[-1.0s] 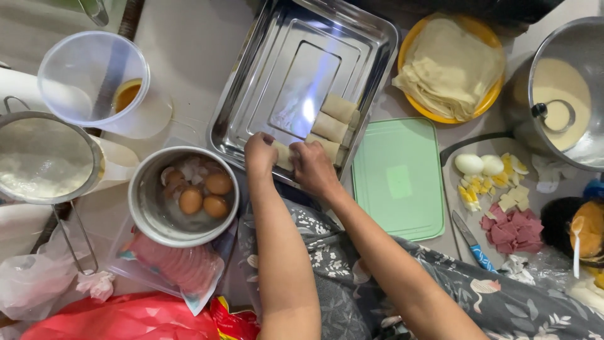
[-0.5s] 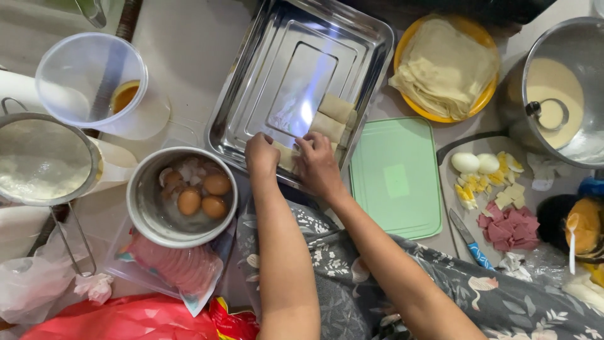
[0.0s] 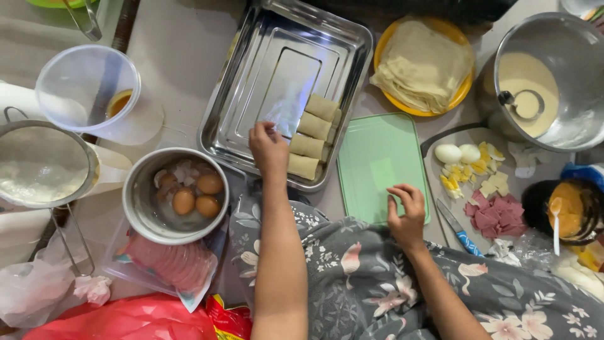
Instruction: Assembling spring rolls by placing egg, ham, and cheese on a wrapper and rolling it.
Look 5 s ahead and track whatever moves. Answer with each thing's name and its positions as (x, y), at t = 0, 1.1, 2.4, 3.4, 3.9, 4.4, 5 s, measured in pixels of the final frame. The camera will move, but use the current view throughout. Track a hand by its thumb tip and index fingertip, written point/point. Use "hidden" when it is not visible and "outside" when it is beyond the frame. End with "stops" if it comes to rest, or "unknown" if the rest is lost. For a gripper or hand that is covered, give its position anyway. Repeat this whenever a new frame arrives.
left hand: (274, 134)/(271, 126) (514, 292)/(511, 268) (510, 298)/(518, 275) (410, 122)/(414, 113) (398, 86)/(401, 65) (402, 89)/(397, 70) (399, 91)/(397, 71)
right hand: (392, 196)/(389, 190) (561, 257)/(564, 252) (561, 251)/(564, 248) (464, 137)/(466, 133) (408, 71)/(410, 66) (406, 68)/(407, 65) (427, 59)/(428, 58)

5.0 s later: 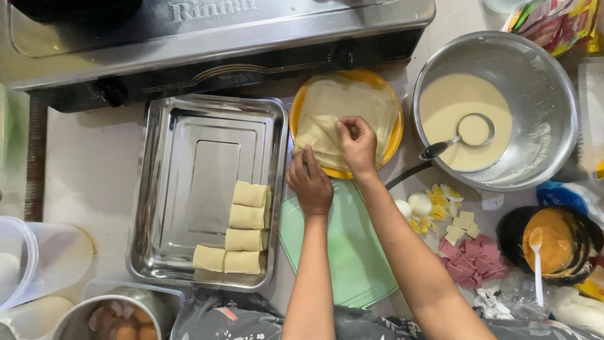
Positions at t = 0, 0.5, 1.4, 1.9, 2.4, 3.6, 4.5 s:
thin pale spring roll wrapper: (343, 118) (344, 116) (344, 120) (345, 120) (344, 122) (361, 246) (345, 264)
left hand: (317, 167)/(308, 148) (345, 146)/(341, 131) (312, 144)/(309, 142) (318, 137)/(310, 140) (311, 143)/(304, 141) (341, 259)/(355, 251) (322, 307)/(316, 301)
right hand: (339, 124)/(339, 122) (368, 120)/(369, 119) (339, 129)/(340, 115) (329, 130)/(337, 117) (377, 112)/(376, 112) (398, 262)/(385, 248) (380, 291)/(381, 272)

